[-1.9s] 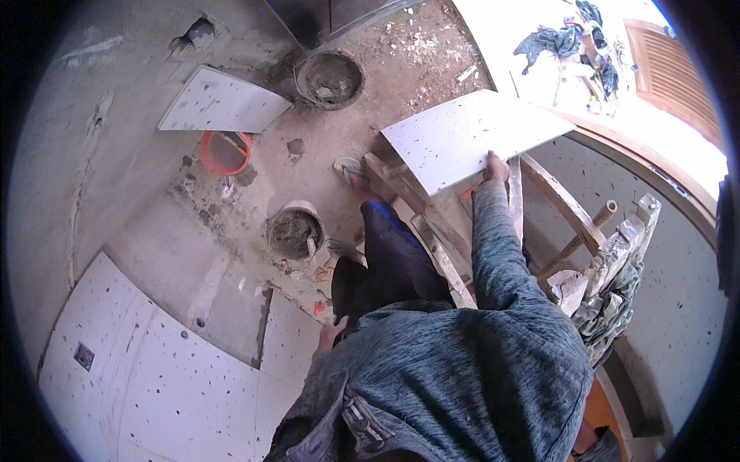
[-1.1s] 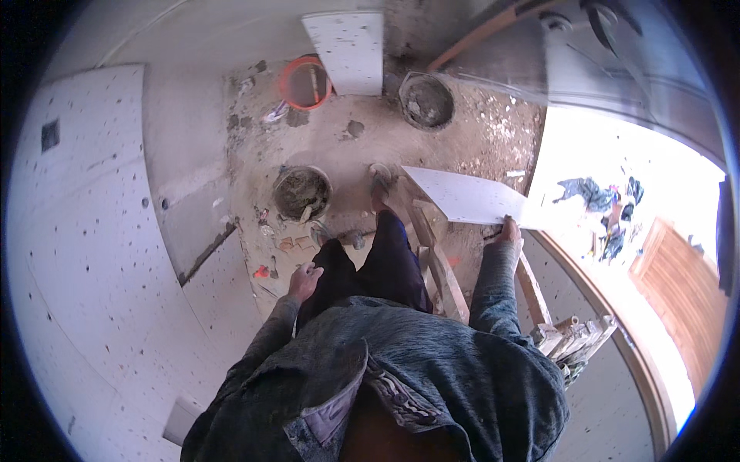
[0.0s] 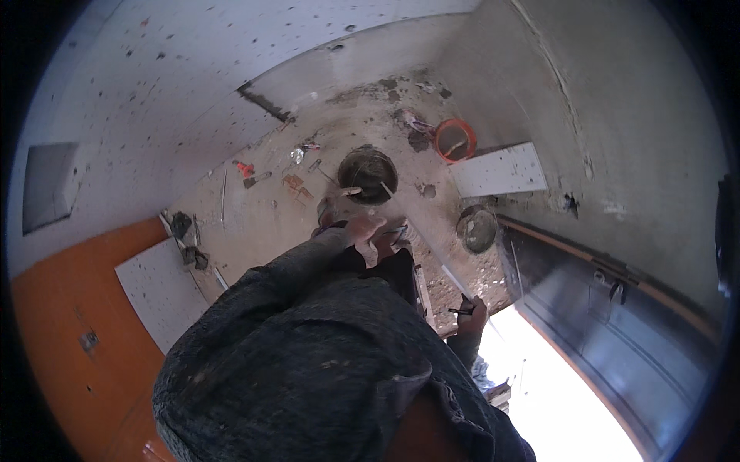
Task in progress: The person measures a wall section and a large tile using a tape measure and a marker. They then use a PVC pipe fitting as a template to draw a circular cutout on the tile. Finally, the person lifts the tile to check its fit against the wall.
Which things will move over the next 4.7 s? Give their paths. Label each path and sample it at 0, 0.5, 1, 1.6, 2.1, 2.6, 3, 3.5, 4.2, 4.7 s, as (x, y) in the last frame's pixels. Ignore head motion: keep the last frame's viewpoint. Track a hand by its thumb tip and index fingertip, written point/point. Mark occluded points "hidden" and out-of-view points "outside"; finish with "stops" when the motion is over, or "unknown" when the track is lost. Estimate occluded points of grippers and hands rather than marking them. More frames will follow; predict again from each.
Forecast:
large white speckled tile: (445, 266) (391, 244) (339, 215) (351, 181) (363, 166) (301, 162) (237, 171) (224, 184) (245, 148) (256, 130)
tape measure with black strap: (467, 307) (452, 298) (416, 251) hidden hidden hidden hidden hidden (299, 122) (308, 120)
black and white marker: hidden hidden hidden (411, 223) (448, 223) (377, 172) (306, 179) (281, 165) (296, 128) (305, 123)
left hand: (378, 227)/(378, 219) (357, 229)/(346, 225) (307, 233)/(303, 231) (339, 255)/(340, 248) (349, 211)/(344, 204) (276, 137)/(275, 132) (224, 136)/(229, 127) (204, 172)/(212, 163) (246, 155)/(237, 149) (259, 136)/(247, 136)
right hand: (478, 297)/(473, 295) (458, 274)/(460, 269) (409, 220)/(413, 217) (394, 160)/(400, 169) (421, 178)/(428, 184) (354, 190)/(391, 197) (291, 196)/(315, 188) (274, 174)/(282, 162) (298, 126)/(300, 121) (301, 114)/(304, 112)

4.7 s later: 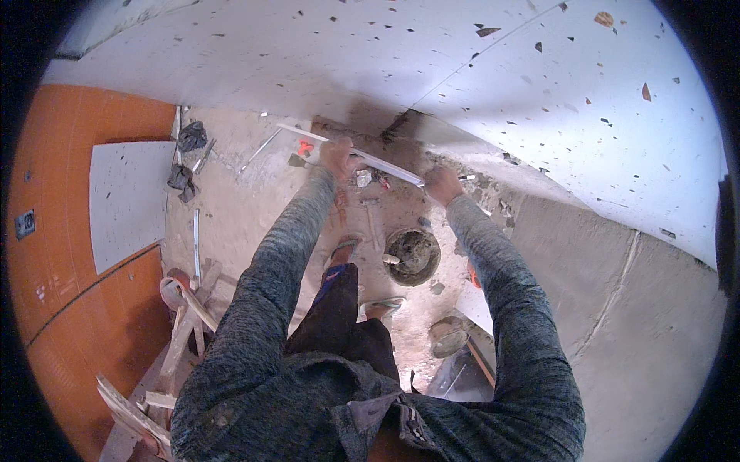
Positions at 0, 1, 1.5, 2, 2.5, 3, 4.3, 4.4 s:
large white speckled tile: (372, 162) (388, 148) (386, 135) (399, 171) (399, 171) hidden hidden hidden
tape measure with black strap: (441, 216) (448, 214) (443, 328) (450, 376) (454, 414) (454, 431) (388, 447) (387, 450)
black and white marker: (436, 215) (448, 209) (456, 303) (457, 371) (454, 416) hidden hidden hidden
left hand: (362, 161)/(348, 147) (347, 114)/(339, 111) (332, 111)/(332, 106) (387, 239)/(387, 233) (450, 335)/(447, 324) (465, 371)/(465, 361) (453, 435)/(458, 426) (451, 436)/(456, 427)
right hand: (425, 183)/(428, 182) (444, 208)/(448, 202) (445, 332)/(442, 333) (438, 376)/(434, 374) (458, 413)/(457, 409) (457, 434)/(458, 430) (388, 450)/(390, 447) (388, 452)/(390, 450)

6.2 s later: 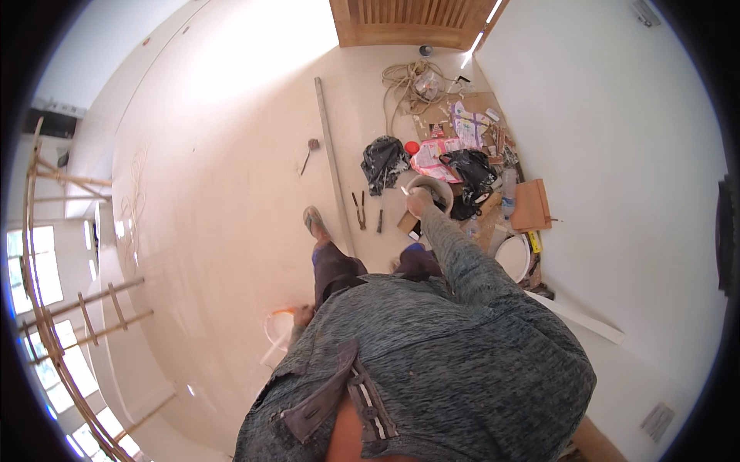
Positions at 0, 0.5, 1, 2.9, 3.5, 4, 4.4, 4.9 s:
tape measure with black strap: hidden hidden hidden (302, 140) (279, 106) (253, 91) (232, 135) (227, 220)
blue and grey PVC pipe fitting: (425, 51) (425, 51) (425, 51) (430, 49) (405, 57) (402, 47) (367, 96) (315, 136)
left hand: (316, 302)/(313, 302) (239, 185)/(235, 187) (283, 93)/(278, 94) (384, 78)/(379, 82) (427, 34)/(421, 48) (416, 21)/(405, 30) (376, 72)/(359, 83) (321, 134)/(304, 138)
right hand: (412, 195)/(415, 196) (404, 200)/(408, 203) (383, 136)/(386, 142) (306, 131)/(298, 140) (283, 94)/(275, 106) (258, 81)/(247, 97) (235, 127)/(227, 136) (231, 213)/(228, 214)

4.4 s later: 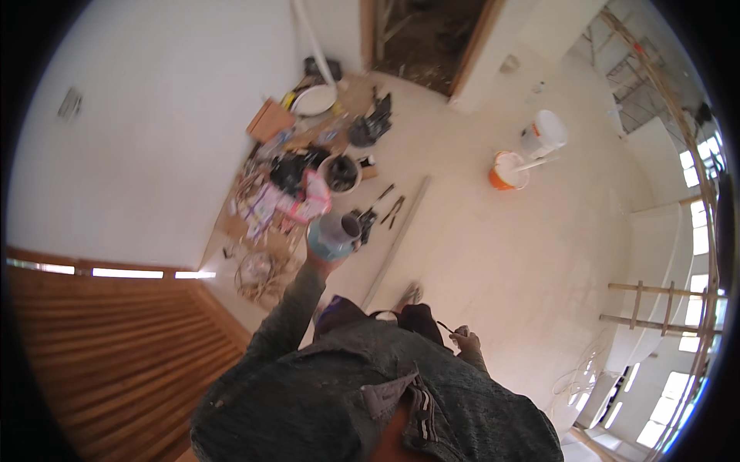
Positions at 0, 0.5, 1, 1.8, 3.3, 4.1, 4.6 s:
tape measure with black strap: (461, 334) (512, 253) (520, 185) (495, 84) outside outside outside
black and white marker: hidden hidden hidden hidden (463, 2) outside outside
blue and grey PVC pipe fitting: (334, 234) (419, 234) (451, 118) (452, 36) outside outside outside
left hand: (318, 217)/(340, 217) (400, 211)/(415, 221) (432, 101)/(453, 108) (440, 22)/(457, 25) outside outside outside
right hand: (455, 338)/(466, 339) (505, 256)/(508, 260) (515, 185)/(519, 193) (493, 84)/(497, 91) outside outside outside

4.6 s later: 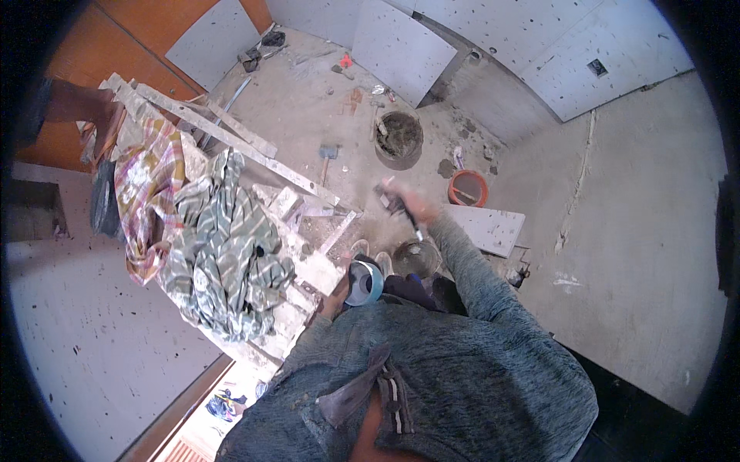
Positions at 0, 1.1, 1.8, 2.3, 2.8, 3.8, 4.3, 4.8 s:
tape measure with black strap: (393, 201) hidden (474, 126) (488, 137) (497, 124) (445, 128) (464, 144) (462, 106)
black and white marker: (414, 226) hidden (478, 140) (490, 146) hidden hidden hidden hidden
blue and grey PVC pipe fitting: (363, 282) (411, 181) (457, 153) (475, 170) (484, 151) (432, 138) (451, 147) hidden
mortar bucket with trowel: (398, 139) (398, 139) (398, 139) (399, 139) (382, 115) (305, 108) (304, 109) (316, 98)
left hand: (344, 275)/(345, 274) (413, 140)/(411, 146) (404, 110)/(406, 119) (398, 123)/(400, 131) (366, 108)/(369, 109) (275, 90)/(277, 93) (269, 108)/(269, 110) (288, 85)/(291, 88)
right hand: (388, 183)/(381, 196) (433, 151)/(427, 148) (467, 122)/(467, 128) (480, 135)/(481, 141) (489, 123)/(490, 128) (439, 129)/(445, 131) (457, 141)/(462, 145) (457, 105)/(460, 108)

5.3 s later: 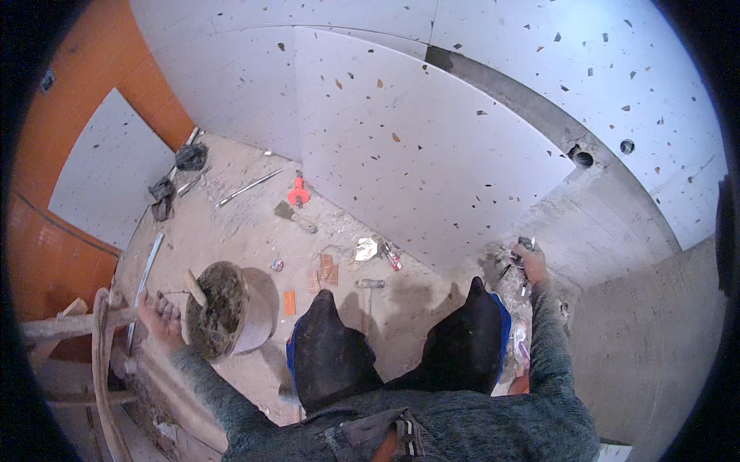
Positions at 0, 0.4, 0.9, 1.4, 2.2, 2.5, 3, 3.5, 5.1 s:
large white speckled tile: (416, 144) (416, 144) (416, 144) (416, 144) (416, 144) (416, 144) (417, 164) (400, 183) (405, 185)
tape measure with black strap: (525, 246) (528, 241) (552, 230) (553, 240) (650, 244) (636, 239) (623, 222) (614, 202) (616, 194)
black and white marker: hidden hidden (542, 269) (569, 235) (650, 240) (636, 234) (629, 221) (620, 199) (622, 192)
mortar bucket with trowel: (229, 310) (204, 317) stops
left hand: (140, 290)/(156, 294) (133, 307)/(146, 305) (188, 223)/(181, 218) (546, 238)/(546, 221) (465, 55)/(464, 52) (457, 75)/(460, 61) (451, 96)/(440, 84) (421, 119)/(417, 105) (415, 119)/(413, 106)
right hand: (516, 247)/(519, 247) (518, 238)/(519, 238) (546, 224)/(544, 223) (550, 248)/(550, 240) (638, 230)/(639, 242) (627, 227)/(627, 235) (618, 215)/(620, 225) (607, 196)/(612, 209) (608, 188)/(611, 197)

